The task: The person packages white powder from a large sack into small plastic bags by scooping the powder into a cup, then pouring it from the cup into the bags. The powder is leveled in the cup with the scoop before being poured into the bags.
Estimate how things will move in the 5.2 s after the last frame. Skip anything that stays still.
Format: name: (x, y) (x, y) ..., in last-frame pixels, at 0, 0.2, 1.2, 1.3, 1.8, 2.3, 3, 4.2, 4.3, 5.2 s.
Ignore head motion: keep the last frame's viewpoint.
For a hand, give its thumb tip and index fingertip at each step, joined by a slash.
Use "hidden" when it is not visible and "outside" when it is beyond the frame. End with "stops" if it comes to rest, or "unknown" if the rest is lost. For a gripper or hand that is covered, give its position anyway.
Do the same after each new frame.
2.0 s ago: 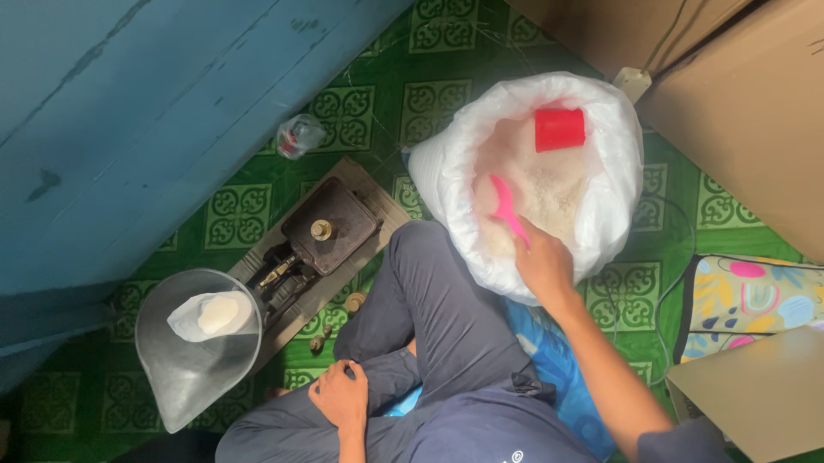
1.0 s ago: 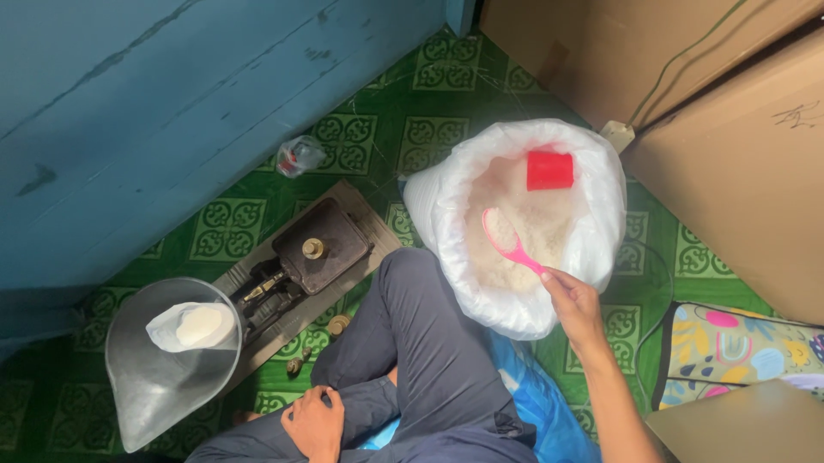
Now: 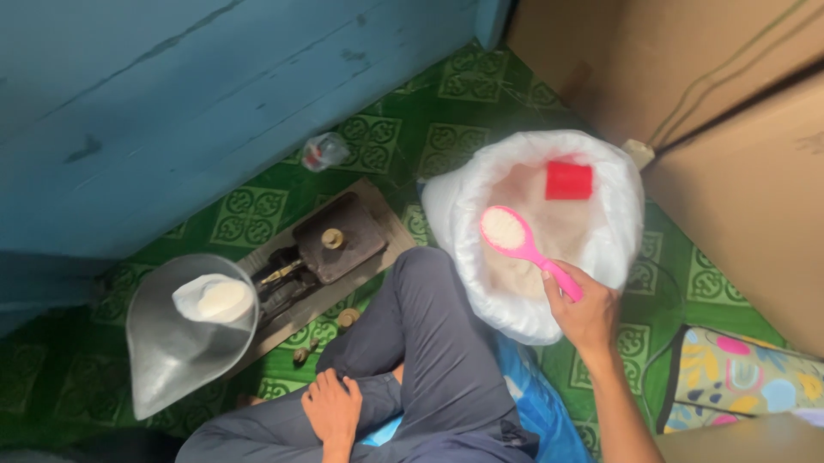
pink plastic spoon: (529, 252) (484, 247) (212, 299) (204, 303) (176, 304) (157, 310) (142, 321) (183, 312) (181, 315) (202, 290)
right hand: (548, 274)/(551, 260) (509, 267)/(510, 249) (226, 299)/(239, 286) (215, 300)/(230, 287) (177, 302)/(201, 289) (154, 308)/(182, 295) (142, 317)/(169, 314) (200, 314)/(191, 303) (199, 316)/(189, 307) (226, 298)/(211, 274)

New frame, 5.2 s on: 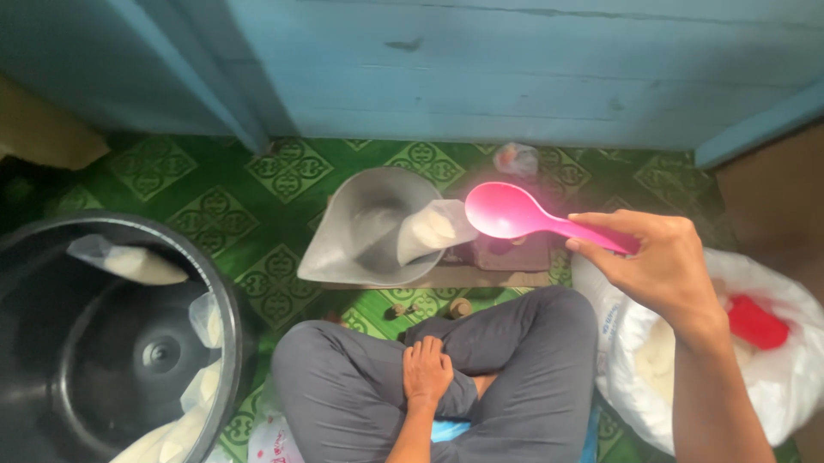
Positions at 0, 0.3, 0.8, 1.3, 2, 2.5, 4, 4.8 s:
pink plastic spoon: (548, 223) (640, 267) (752, 367) (710, 365) (726, 357) (736, 377) (754, 333) (525, 239)
right hand: (571, 242)/(574, 216) (664, 295)/(675, 273) (763, 399)/(772, 387) (711, 405)/(707, 383) (734, 391)/(729, 367) (763, 411)/(743, 399) (783, 361)/(787, 345) (551, 246)/(547, 239)

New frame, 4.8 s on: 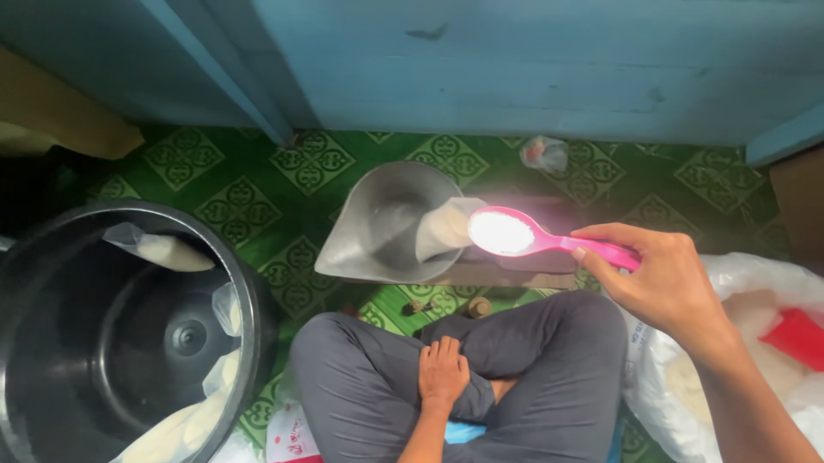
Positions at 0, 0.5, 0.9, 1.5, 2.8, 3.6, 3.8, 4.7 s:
pink plastic spoon: (550, 240) (525, 228) (510, 221) (497, 220) (498, 218) (504, 221) (506, 221) (499, 222)
right hand: (578, 249)/(574, 240) (550, 229)/(544, 225) (530, 218)/(531, 217) (520, 213)/(518, 221) (516, 219)/(518, 213) (522, 230)/(522, 213) (525, 231)/(523, 211) (516, 232)/(515, 212)

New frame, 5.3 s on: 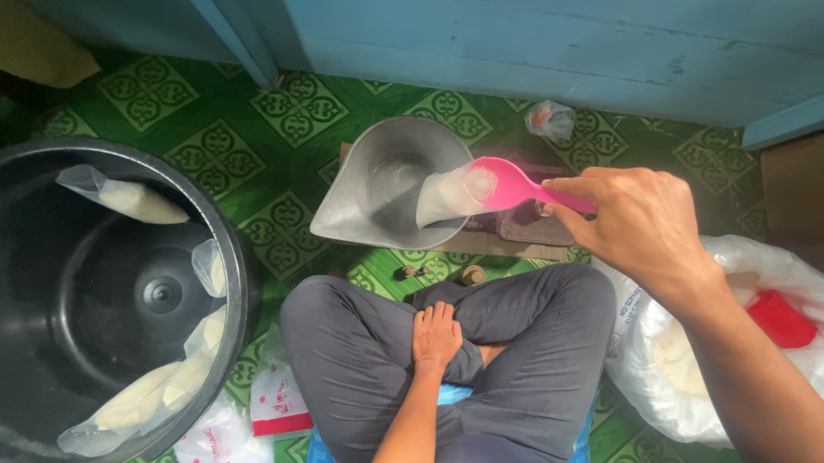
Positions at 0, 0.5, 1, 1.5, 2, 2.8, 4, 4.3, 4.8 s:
pink plastic spoon: (530, 190) (530, 194) (529, 198) (550, 194) (687, 255) (728, 377) (745, 365) (760, 371) (774, 367)
right hand: (550, 204)/(548, 181) (548, 209)/(543, 188) (548, 213)/(541, 200) (569, 214)/(567, 196) (703, 285)/(722, 266) (720, 422)/(725, 393) (767, 404)/(748, 388) (767, 405)/(770, 392) (784, 402)/(787, 388)

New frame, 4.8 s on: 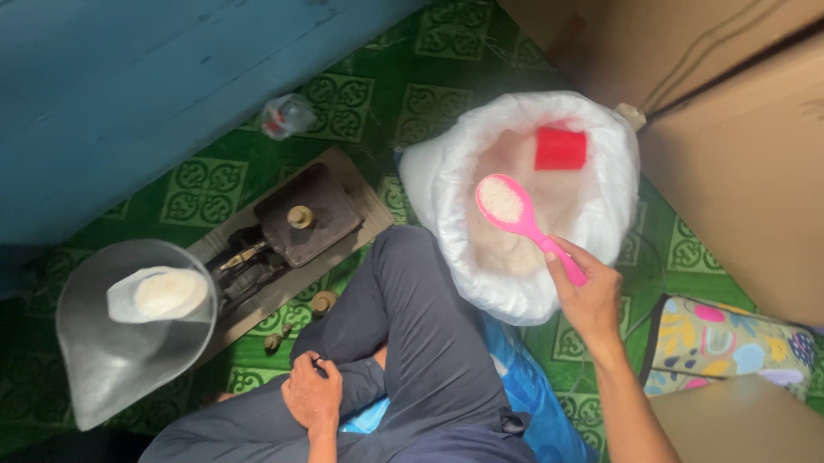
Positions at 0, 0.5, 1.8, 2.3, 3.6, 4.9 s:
pink plastic spoon: (529, 228) (395, 241) (101, 319) (90, 322) (101, 319) (117, 314)
right hand: (550, 255)/(552, 237) (427, 256)/(425, 236) (95, 313)/(135, 297) (79, 313)/(124, 301) (88, 308)/(135, 295) (111, 304)/(147, 293)

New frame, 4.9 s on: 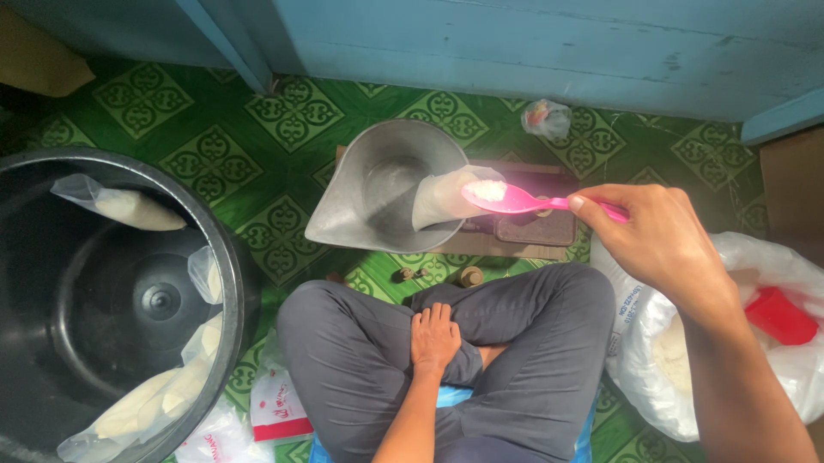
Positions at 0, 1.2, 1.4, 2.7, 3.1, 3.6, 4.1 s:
pink plastic spoon: (539, 203) (697, 329) (703, 334) (689, 331) (722, 349) (768, 394) (753, 387)
left hand: (447, 322)/(446, 318) (432, 291)/(429, 264) (426, 290)/(428, 259) (420, 307)/(418, 283) (424, 328)/(427, 310) (429, 326)/(431, 315) (428, 327)/(429, 317)
right hand: (579, 200)/(565, 204) (738, 362)/(739, 342) (745, 366)/(745, 348) (728, 361)/(725, 346) (757, 384)/(759, 368) (773, 443)/(776, 412) (761, 425)/(782, 411)

